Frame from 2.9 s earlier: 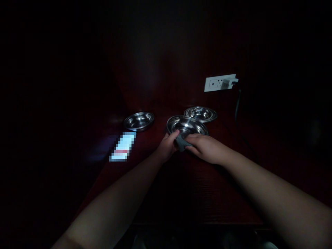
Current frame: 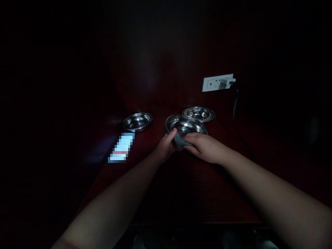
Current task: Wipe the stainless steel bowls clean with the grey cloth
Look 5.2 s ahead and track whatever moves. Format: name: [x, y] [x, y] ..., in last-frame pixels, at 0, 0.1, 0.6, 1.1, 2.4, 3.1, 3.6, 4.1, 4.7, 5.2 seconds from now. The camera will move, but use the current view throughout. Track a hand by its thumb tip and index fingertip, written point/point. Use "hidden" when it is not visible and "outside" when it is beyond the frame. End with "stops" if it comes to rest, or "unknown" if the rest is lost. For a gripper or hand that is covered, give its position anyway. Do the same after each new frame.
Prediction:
left hand: [177, 127]/[182, 130] [177, 128]/[182, 130] [173, 127]/[179, 131] [176, 130]/[176, 127] stops

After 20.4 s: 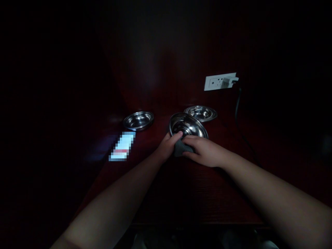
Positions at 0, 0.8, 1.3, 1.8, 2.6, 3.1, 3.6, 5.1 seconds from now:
right hand: [184, 154]/[183, 151] [184, 154]/[182, 150] [184, 153]/[182, 150] [183, 152]/[180, 149] [184, 151]/[178, 145] [184, 152]/[177, 144] [185, 150]/[179, 147] [185, 149]/[180, 147]

